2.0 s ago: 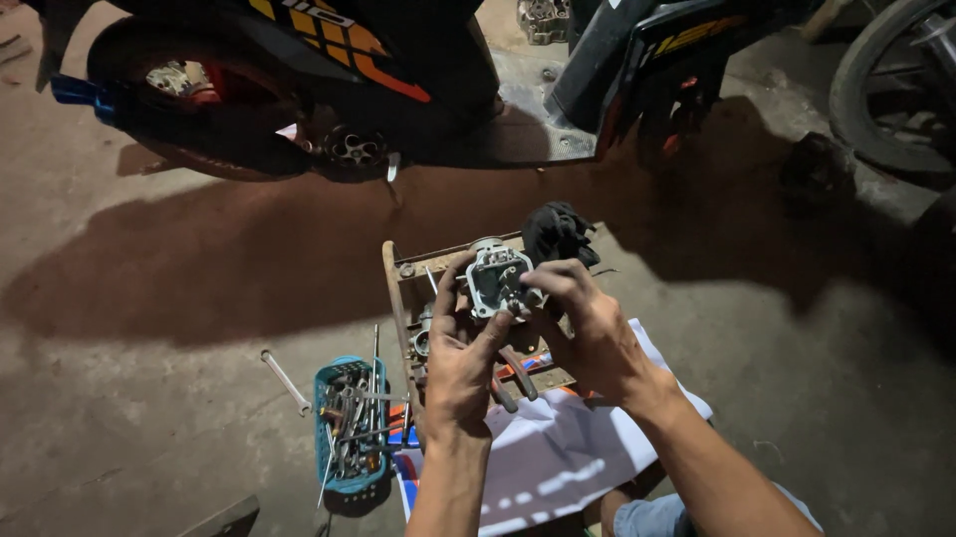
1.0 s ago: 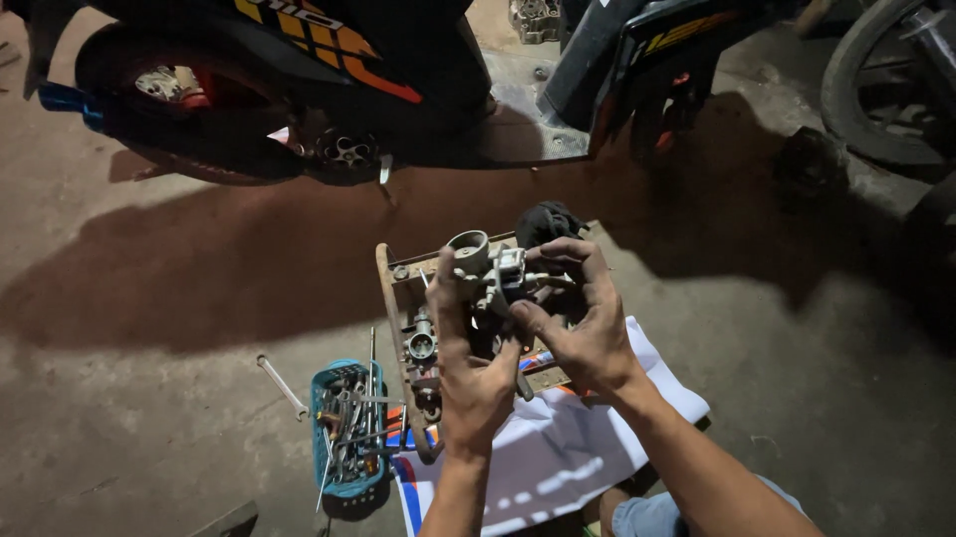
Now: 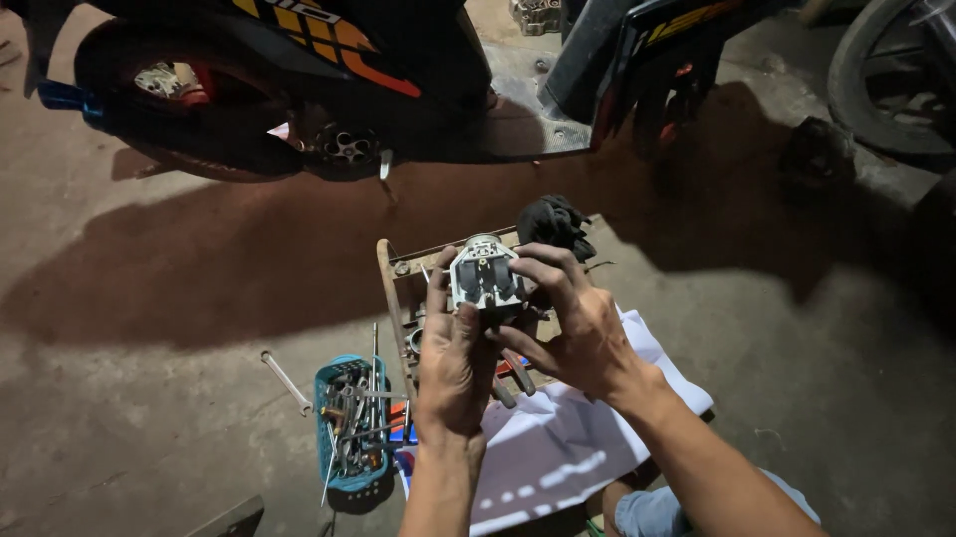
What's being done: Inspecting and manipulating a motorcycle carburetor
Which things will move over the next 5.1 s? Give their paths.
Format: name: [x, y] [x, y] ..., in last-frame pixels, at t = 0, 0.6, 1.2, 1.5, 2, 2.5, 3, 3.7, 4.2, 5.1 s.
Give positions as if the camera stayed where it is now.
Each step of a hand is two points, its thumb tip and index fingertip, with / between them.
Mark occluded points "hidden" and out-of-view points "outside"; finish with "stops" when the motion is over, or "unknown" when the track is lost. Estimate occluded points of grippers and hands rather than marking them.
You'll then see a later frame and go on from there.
silver carburetor with black float: [487, 277] [489, 275] [485, 274] [488, 272] [486, 272] [482, 272] [468, 271] [465, 272] [491, 276] [500, 279]
left hand: [465, 300]/[445, 247] [479, 301]/[449, 256] [462, 294]/[446, 258] [467, 295]/[445, 258] [467, 296]/[446, 260] [482, 297]/[434, 254] [485, 306]/[420, 257] [488, 304]/[423, 256] [465, 304]/[450, 258] [473, 307]/[455, 260]
right hand: [494, 327]/[512, 260] [509, 307]/[511, 261] [507, 304]/[505, 270] [513, 305]/[520, 267] [508, 306]/[516, 261] [519, 307]/[516, 263] [505, 322]/[490, 275] [503, 321]/[479, 284] [516, 292]/[518, 256] [527, 294]/[523, 258]

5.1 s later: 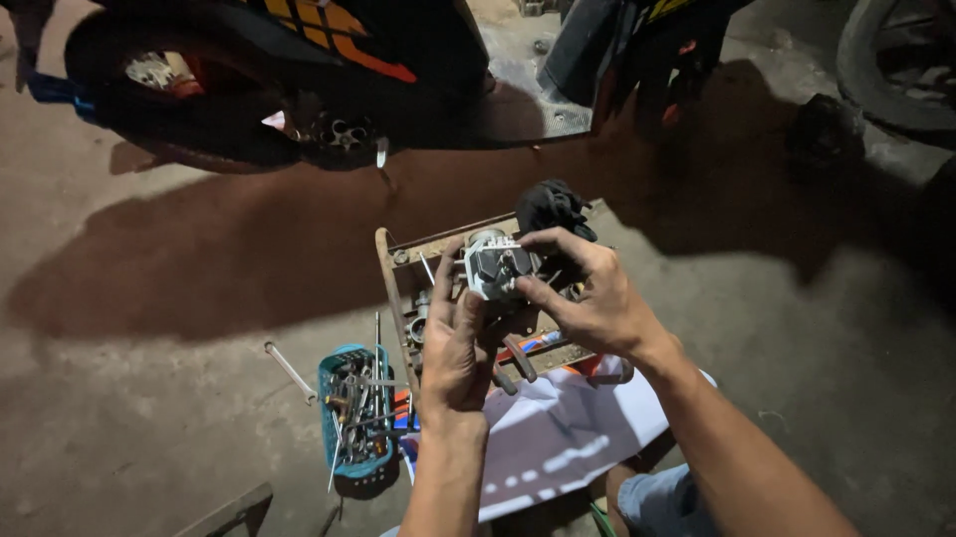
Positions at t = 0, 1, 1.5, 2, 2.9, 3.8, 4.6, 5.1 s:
silver carburetor with black float: [497, 265] [469, 272] stops
left hand: [471, 294]/[453, 247] [445, 292]/[422, 247] [459, 295]/[423, 256] [444, 289]/[431, 244] [439, 289]/[423, 245] [441, 279]/[423, 242] [451, 280]/[431, 248] [457, 285]/[434, 250]
right hand: [524, 280]/[521, 243] [549, 238]/[557, 214] [542, 301]/[548, 294] [536, 319]/[531, 308] [574, 235]/[579, 239] [594, 204]/[591, 203] [593, 203]/[587, 203] [581, 208]/[577, 208]

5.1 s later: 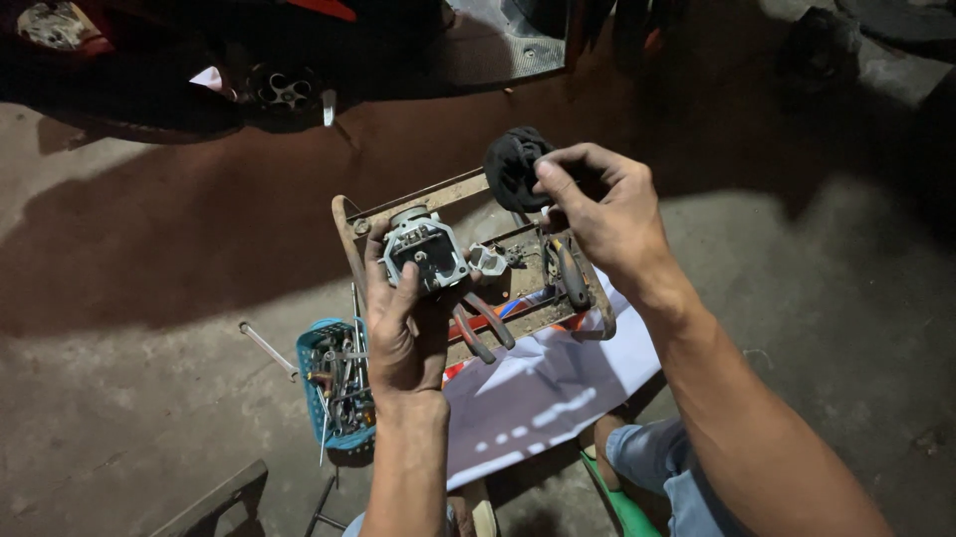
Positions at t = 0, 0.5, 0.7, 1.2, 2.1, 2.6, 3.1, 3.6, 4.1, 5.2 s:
silver carburetor with black float: [423, 252] [440, 254] [448, 253] [447, 248] [435, 235] [428, 235] [438, 254] [438, 250] [445, 237] [443, 239]
left hand: [406, 264]/[381, 224] [420, 265]/[391, 226] [433, 259]/[410, 218] [424, 251]/[407, 216] [434, 255]/[383, 215] [445, 259]/[380, 211] [406, 258]/[395, 217] [399, 256]/[402, 223] [441, 258]/[410, 206] [423, 287]/[426, 233]
right hand: [541, 164]/[538, 164] [476, 251]/[479, 216] [477, 263]/[472, 228] [470, 241]/[464, 215] [463, 277]/[464, 212] [453, 264]/[461, 207] [460, 264]/[459, 225] [470, 241]/[464, 216] [481, 219]/[461, 211] [534, 198]/[494, 186]

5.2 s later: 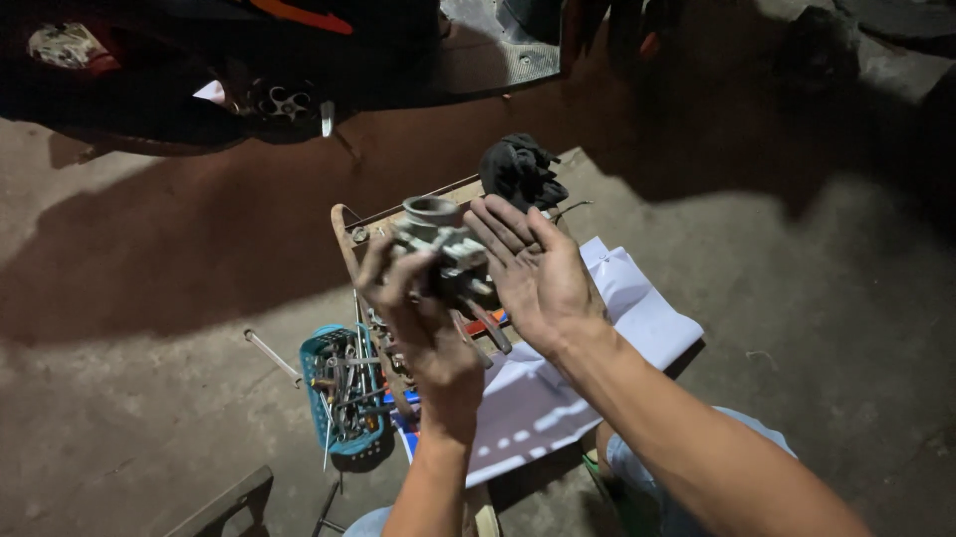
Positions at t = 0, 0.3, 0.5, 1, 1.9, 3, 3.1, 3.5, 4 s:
silver carburetor with black float: [444, 249] [470, 259] [443, 258] [453, 255] [434, 253] [444, 258] [444, 258] [439, 261] [438, 262]
left hand: [425, 296]/[427, 244] [435, 275]/[453, 230] [436, 286]/[453, 236] [418, 288]/[436, 234] [433, 290]/[448, 242] [396, 265]/[404, 225] [397, 265]/[402, 229] [408, 268]/[414, 228] [418, 268]/[414, 229]
right hand: [534, 208]/[495, 197] [521, 202]/[477, 192] [542, 210]/[500, 196] [539, 211]/[487, 199] [530, 206]/[486, 189] [492, 236]/[482, 218] [472, 245]/[468, 233] [473, 253]/[465, 238] [475, 252]/[465, 241]

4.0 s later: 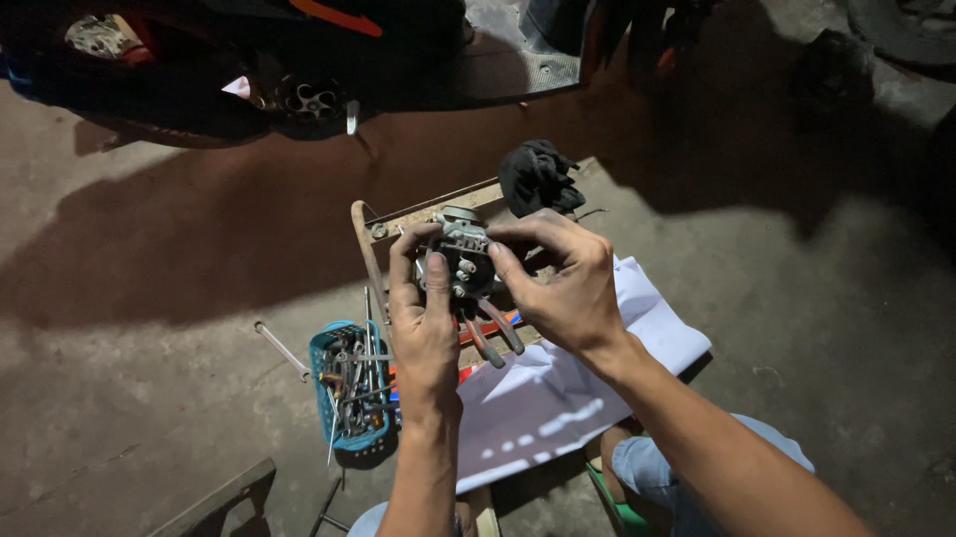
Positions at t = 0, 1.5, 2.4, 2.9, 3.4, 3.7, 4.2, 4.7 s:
silver carburetor with black float: [460, 254] [489, 260] [466, 255] [464, 253] [461, 254] [477, 260] [458, 269] [454, 267]
left hand: [441, 258]/[438, 220] [467, 265]/[487, 240] [441, 278]/[459, 248] [448, 284]/[462, 248] [441, 285]/[452, 250] [450, 265]/[468, 238] [404, 260]/[439, 231] [409, 259]/[440, 229]
right hand: [497, 245]/[488, 234] [516, 206]/[474, 205] [534, 227]/[496, 216] [537, 224]/[499, 215] [540, 226]/[505, 213] [528, 235]/[489, 224] [525, 227]/[497, 220] [485, 254]/[478, 238]

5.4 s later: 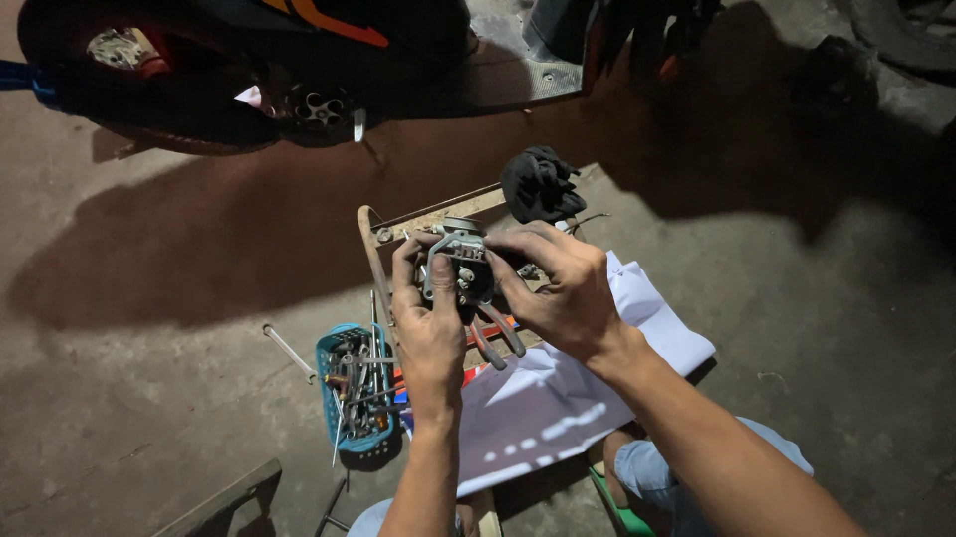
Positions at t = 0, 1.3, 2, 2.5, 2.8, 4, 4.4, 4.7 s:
small metal float pin: hidden hidden [469, 269] [473, 260] [476, 259] [497, 241] [495, 245] [517, 249]
left hand: [442, 254]/[441, 232] [441, 253]/[436, 233] [432, 257]/[441, 248] [443, 257]/[435, 237] [428, 254]/[426, 238] [432, 244]/[409, 228] [435, 250]/[407, 233] [442, 247]/[411, 238]
right hand: [493, 250]/[484, 243] [489, 253]/[486, 250] [487, 255]/[484, 253] [487, 246]/[482, 249] [487, 251]/[481, 252] [504, 247]/[513, 250] [502, 251]/[513, 255] [527, 232]/[519, 222]

